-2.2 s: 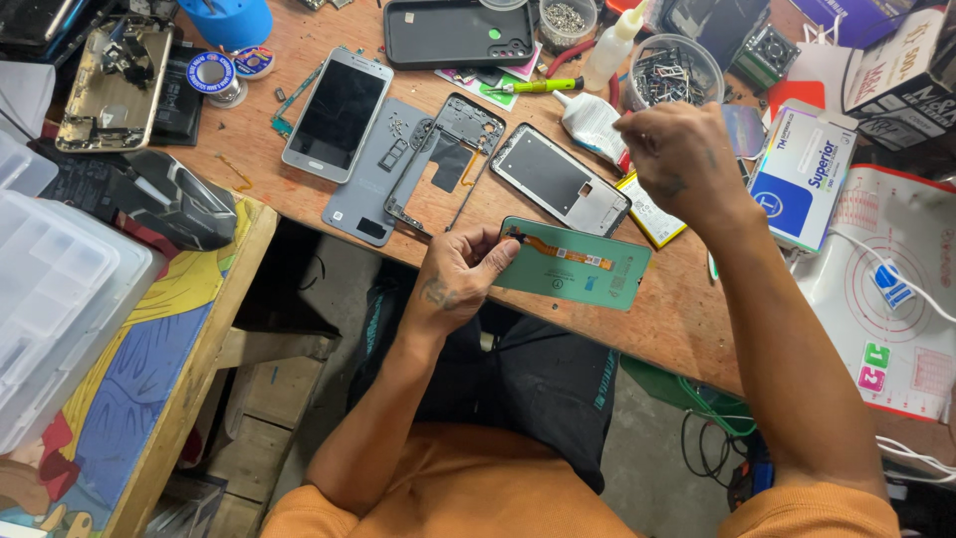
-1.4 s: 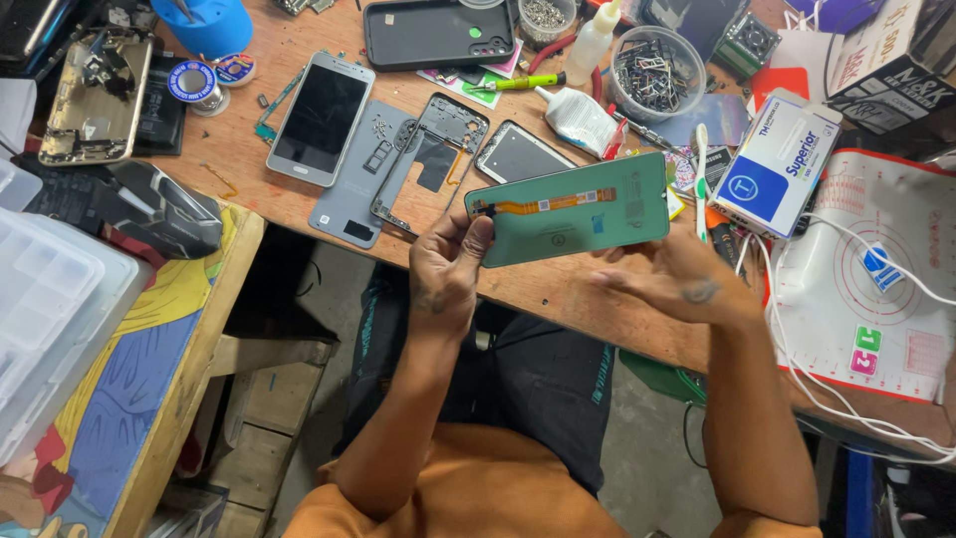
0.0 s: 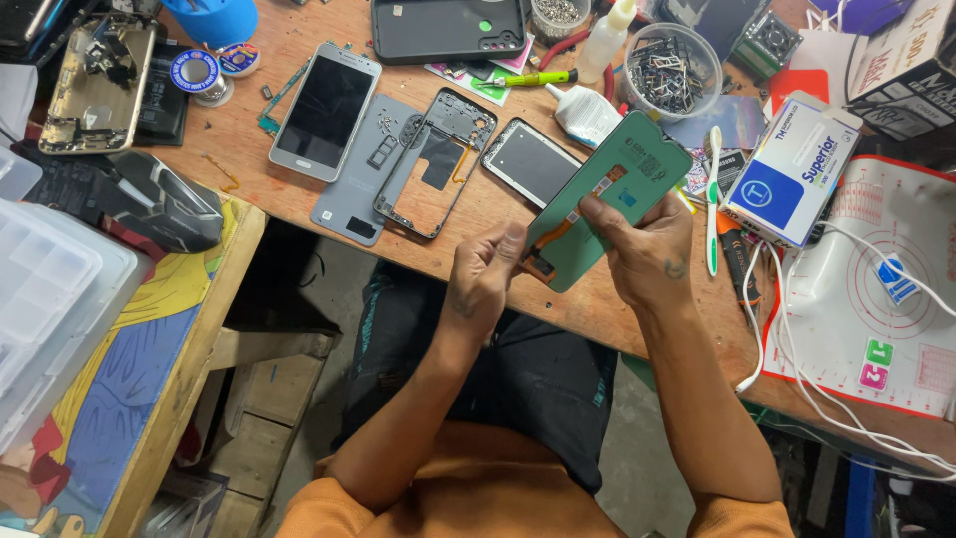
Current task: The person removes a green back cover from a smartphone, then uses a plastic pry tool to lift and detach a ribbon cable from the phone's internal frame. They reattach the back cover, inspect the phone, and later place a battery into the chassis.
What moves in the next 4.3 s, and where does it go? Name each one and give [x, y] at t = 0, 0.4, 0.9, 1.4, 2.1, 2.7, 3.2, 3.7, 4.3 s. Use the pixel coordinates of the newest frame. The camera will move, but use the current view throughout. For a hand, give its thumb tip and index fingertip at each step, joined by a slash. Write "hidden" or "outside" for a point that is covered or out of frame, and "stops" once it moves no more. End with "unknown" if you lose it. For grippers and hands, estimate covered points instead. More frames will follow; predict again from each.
green-backed phone screen panel: [605, 200] [607, 195] [603, 191] [602, 196] [608, 197] [661, 214] [711, 216] [708, 232] [715, 234]
phone inner chassis with black and silver plate: [538, 167] [538, 167] [538, 167] [538, 167] [538, 167] [538, 167] [538, 167] [586, 185] [600, 194]
left hand: [520, 227]/[552, 247] [558, 271]/[558, 253] [555, 267]/[554, 249] [545, 241]/[551, 247] [557, 236]/[555, 249] [605, 262]/[614, 265] [515, 220]/[519, 124] [507, 206]/[529, 115] [520, 224]/[525, 127]
right hand: [593, 204]/[605, 180] [600, 195]/[613, 173] [584, 213]/[609, 184] [574, 215]/[602, 186] [581, 218]/[607, 191] [718, 250]/[634, 194] [771, 253]/[699, 201] [767, 261]/[696, 215] [776, 265]/[704, 220]

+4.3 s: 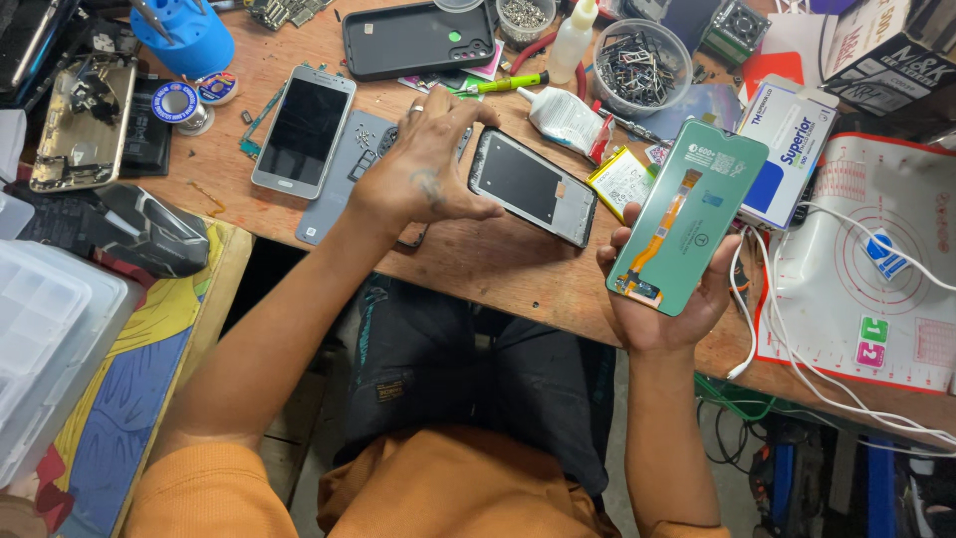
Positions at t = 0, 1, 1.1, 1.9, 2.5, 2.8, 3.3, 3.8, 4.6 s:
green-backed phone screen panel: [686, 217] [695, 213] [695, 207] [607, 225] [584, 233] [584, 234] [557, 219] [536, 206] [533, 207]
phone inner chassis with black and silver plate: [533, 187] [493, 199] [490, 198] [488, 189] [495, 188] [488, 186] [508, 198] [510, 195] [514, 193]
left hand: [493, 221]/[490, 124] [486, 202]/[484, 132] [487, 208]/[484, 136] [480, 217]/[473, 131] [499, 225]/[475, 125] [495, 225]/[472, 124] [513, 231]/[488, 133] [509, 226]/[500, 147] [508, 226]/[497, 146]
right hand: [747, 243]/[673, 203] [744, 247]/[686, 189] [724, 241]/[677, 181] [603, 278]/[641, 190] [585, 293]/[619, 197] [586, 294]/[619, 196] [562, 275]/[586, 181] [542, 266]/[565, 171] [538, 268]/[562, 174]

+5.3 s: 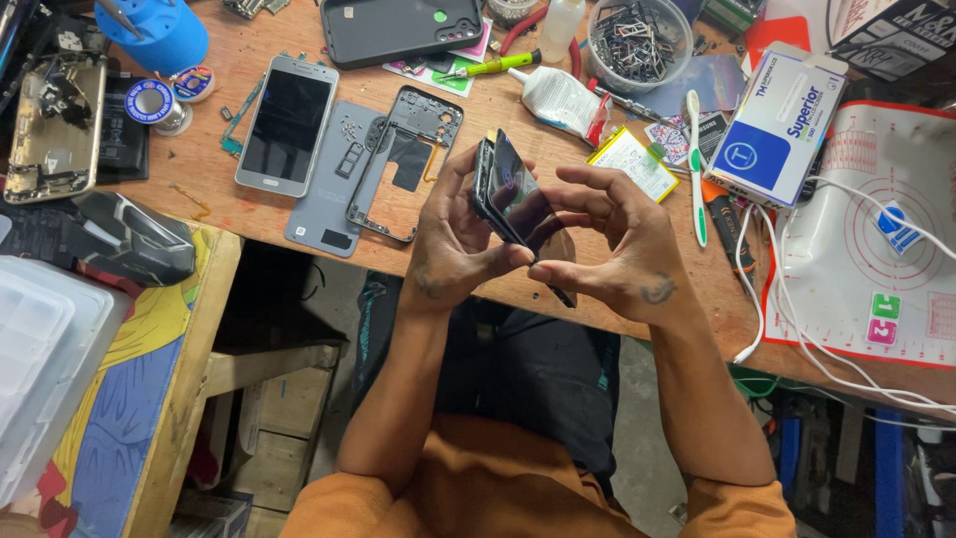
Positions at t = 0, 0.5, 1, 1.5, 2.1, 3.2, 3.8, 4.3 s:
green-backed phone screen panel: [527, 209] [521, 212] [513, 204] [513, 205] [510, 207] [504, 217] stops
left hand: [527, 254]/[498, 143] [519, 238]/[494, 141] [509, 232]/[493, 136] [509, 231]/[498, 132] [508, 238]/[494, 136] [501, 254]/[492, 128] [498, 251]/[495, 124] [498, 246]/[494, 124]
right hand: [535, 275]/[560, 172] [554, 274]/[569, 175] [580, 258]/[545, 233] [576, 269]/[544, 239] [577, 277]/[542, 244] [569, 277]/[544, 254] [565, 281]/[544, 263] [562, 281]/[535, 263]

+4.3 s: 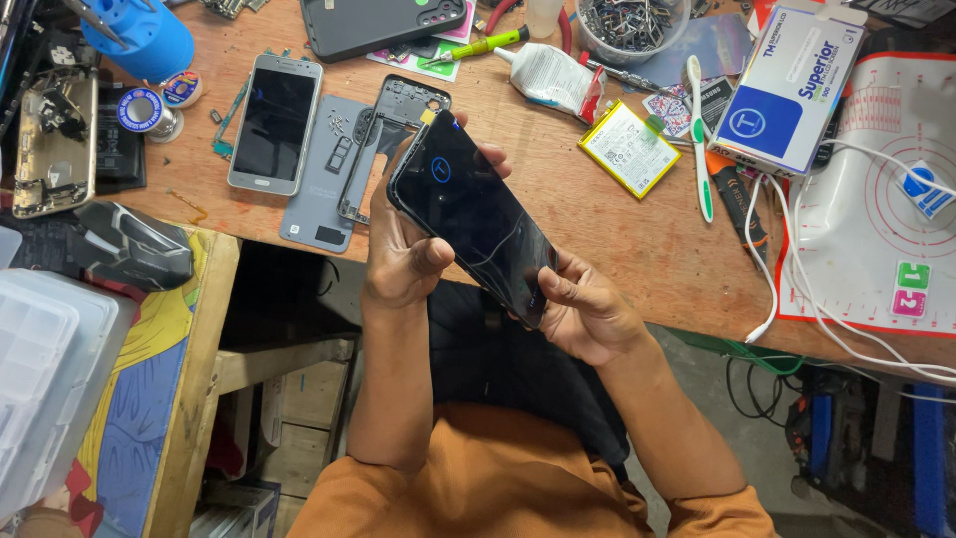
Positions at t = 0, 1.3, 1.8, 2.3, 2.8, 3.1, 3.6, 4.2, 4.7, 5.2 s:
green-backed phone screen panel: [475, 215] [512, 200] [511, 202] [509, 208] [508, 209] [509, 208] [503, 221] [499, 230] [502, 228] [530, 215]
phone inner chassis with black and silver plate: [472, 218] [510, 200] [509, 203] [509, 208] [508, 209] [509, 208] [503, 221] [501, 228] [506, 226] [537, 212]
left hand: [454, 251]/[456, 120] [417, 175]/[438, 160] [427, 175]/[439, 173] [428, 181]/[434, 176] [431, 184]/[434, 178] [425, 181]/[431, 179] [416, 186]/[429, 150] [466, 187]/[473, 164] [449, 184]/[460, 165] [477, 148]/[491, 135]
right hand: [548, 276]/[522, 257] [560, 266]/[560, 242] [558, 267]/[560, 244] [557, 269]/[559, 246] [557, 270]/[562, 254] [562, 273]/[562, 248] [559, 275]/[566, 260] [558, 278]/[566, 269] [563, 276]/[573, 262] [578, 274]/[594, 248]

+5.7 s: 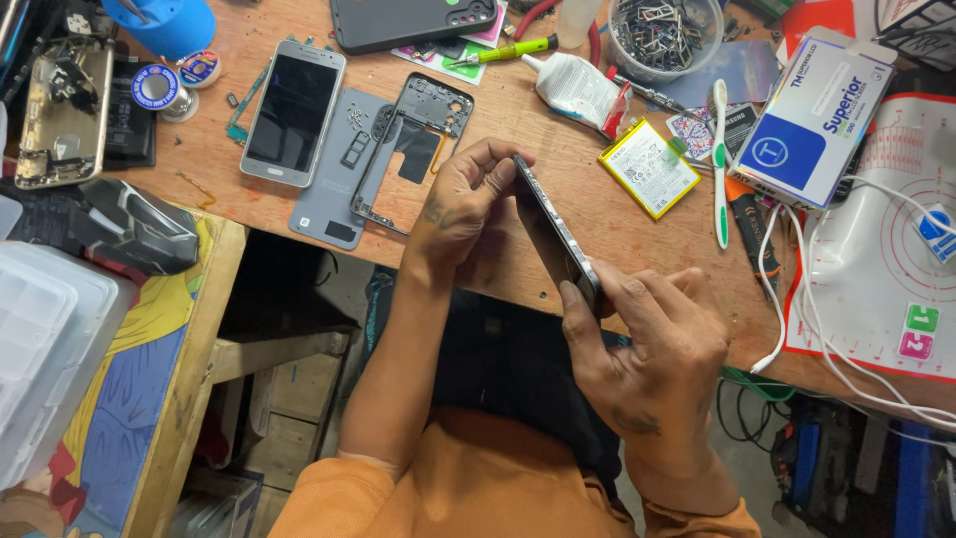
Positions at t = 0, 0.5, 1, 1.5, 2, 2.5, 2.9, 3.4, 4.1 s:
green-backed phone screen panel: [550, 236] [570, 235] [565, 228] [575, 214] [568, 217] [566, 202] [568, 199] [577, 184] hidden
phone inner chassis with black and silver plate: [557, 232] [573, 230] [565, 228] [575, 214] [568, 217] [566, 202] [568, 199] [580, 184] [545, 195]
left hand: [516, 163]/[531, 160] [506, 163]/[513, 161] [499, 157]/[504, 156] [484, 182]/[494, 171] [483, 182]/[492, 166] [545, 207]/[522, 160] [550, 211]/[530, 156] [539, 208]/[522, 174] [544, 216]/[547, 200]
right hand: [571, 283]/[586, 269] [609, 277]/[634, 246] [631, 259]/[633, 241] [642, 252]/[636, 235] [637, 255]/[630, 250] [633, 250]/[622, 250] [628, 255]/[617, 247] [604, 260]/[617, 265] [573, 269]/[563, 253]

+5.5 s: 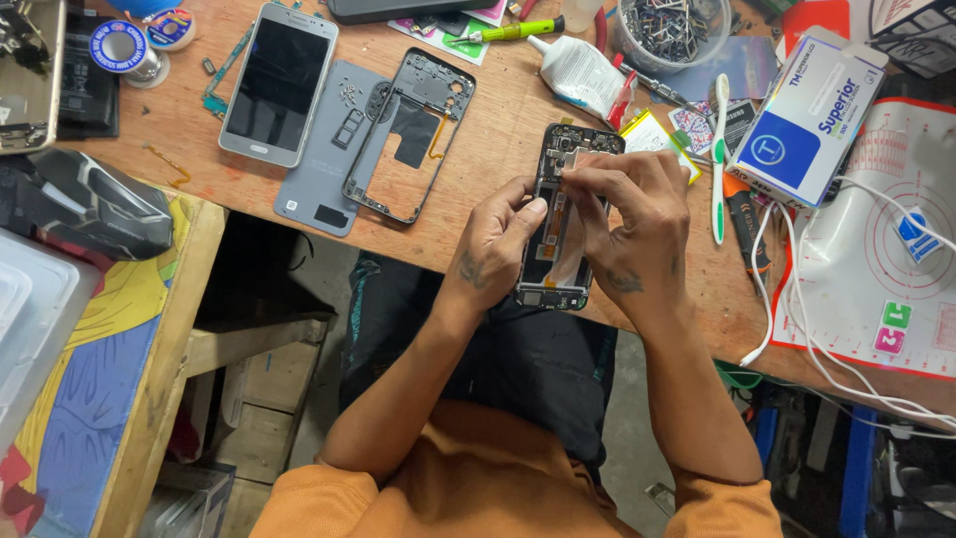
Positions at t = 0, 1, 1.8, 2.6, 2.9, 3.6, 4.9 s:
phone inner chassis with black and silver plate: [566, 218] [566, 224] [578, 236] [584, 238] [580, 240] [569, 237] [571, 229]
left hand: [540, 200]/[567, 189] [554, 227]/[562, 190] [556, 253]/[573, 212] [560, 256]/[578, 223] [561, 243]/[576, 221] [555, 217]/[559, 218] [561, 250]/[549, 192]
right hand: [570, 187]/[571, 173] [588, 226]/[586, 215] [578, 212]/[585, 203] [583, 217]/[636, 143] [583, 222]/[619, 155] [568, 220]/[608, 166] [575, 196]/[612, 141]

